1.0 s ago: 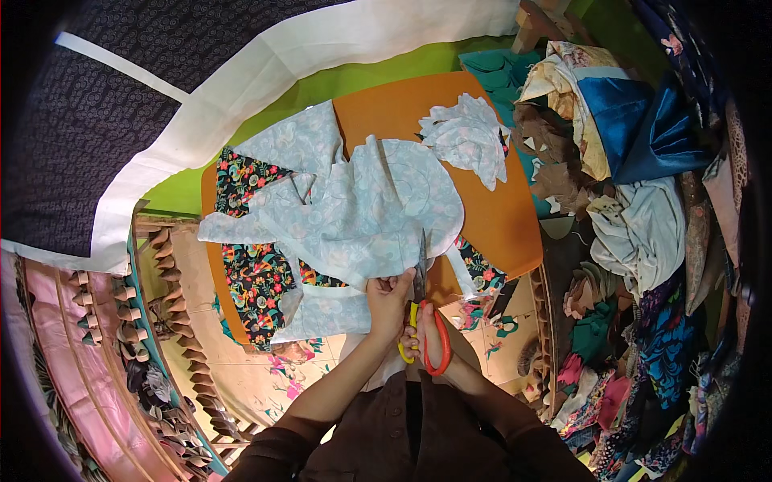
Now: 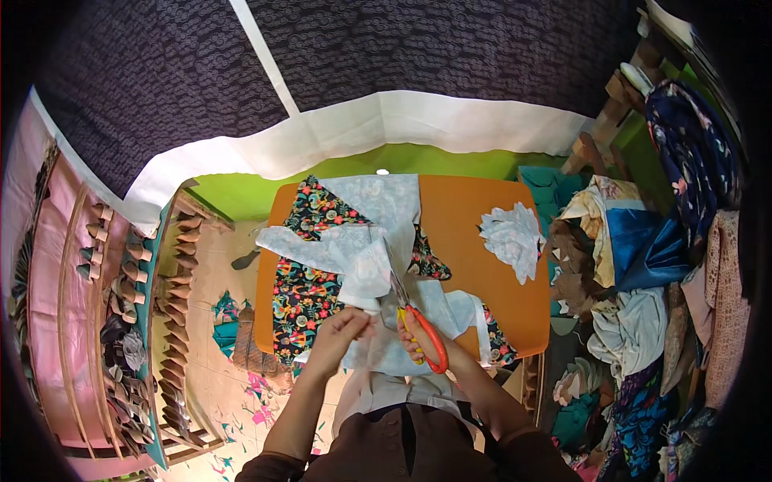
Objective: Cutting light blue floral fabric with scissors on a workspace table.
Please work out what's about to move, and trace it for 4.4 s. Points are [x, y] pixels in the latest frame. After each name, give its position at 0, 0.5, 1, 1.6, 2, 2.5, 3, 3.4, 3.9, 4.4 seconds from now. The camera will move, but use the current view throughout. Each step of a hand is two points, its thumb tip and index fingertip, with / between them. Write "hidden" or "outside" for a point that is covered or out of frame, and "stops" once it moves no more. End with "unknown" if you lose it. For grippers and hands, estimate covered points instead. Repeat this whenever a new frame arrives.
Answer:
scissors with red and yellow handles: [407, 311] [394, 317] [380, 322] [380, 324] [377, 327] [382, 333] [389, 337] [389, 336] [385, 343] [383, 345]
light blue floral fabric: [368, 268] [350, 258] [345, 255] [348, 253] [348, 254] stops
left hand: [358, 310]/[363, 310] [378, 279]/[370, 267] [360, 282]/[357, 271] [366, 280]/[367, 276] [367, 282]/[368, 279] [370, 288]/[372, 286] [372, 294]/[375, 291] [374, 296]/[374, 294] [364, 295]/[365, 283] [360, 304]/[364, 296]
right hand: [405, 312]/[406, 333] [391, 326]/[383, 338] [368, 340]/[375, 338] [369, 336]/[366, 339] [369, 335]/[362, 345] [370, 342]/[364, 355] [384, 342]/[375, 356] [385, 344]/[375, 358] [391, 350]/[373, 372] [383, 349]/[377, 370]

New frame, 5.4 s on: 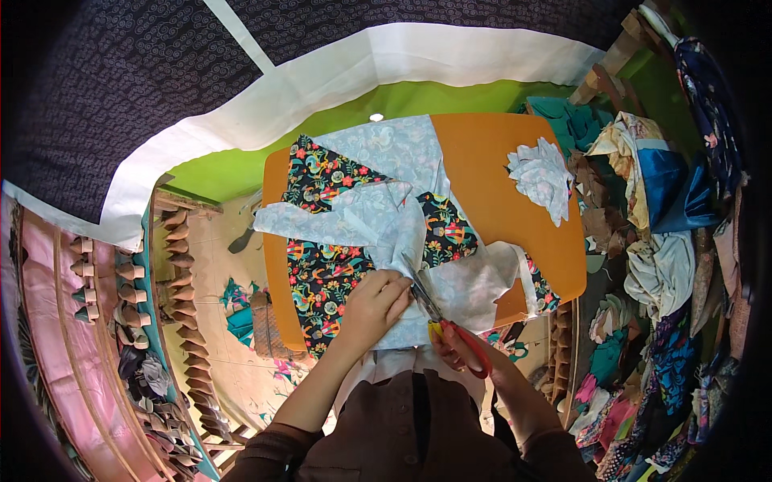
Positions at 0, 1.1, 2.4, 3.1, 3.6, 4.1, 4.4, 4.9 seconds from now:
scissors with red and yellow handles: [437, 318] [432, 333] [447, 312] [429, 309] [423, 319] stops
left hand: [407, 293]/[407, 282] [401, 294]/[400, 287] [398, 257]/[390, 265] [367, 293]/[352, 305] [397, 278]/[391, 271] [395, 283]/[392, 277] stops
right hand: [445, 325]/[443, 346] [444, 338]/[438, 364] [452, 324]/[444, 340] [429, 324]/[428, 337] [423, 334]/[426, 346] [422, 335]/[428, 345] [428, 329]/[432, 344] [424, 328]/[428, 347]

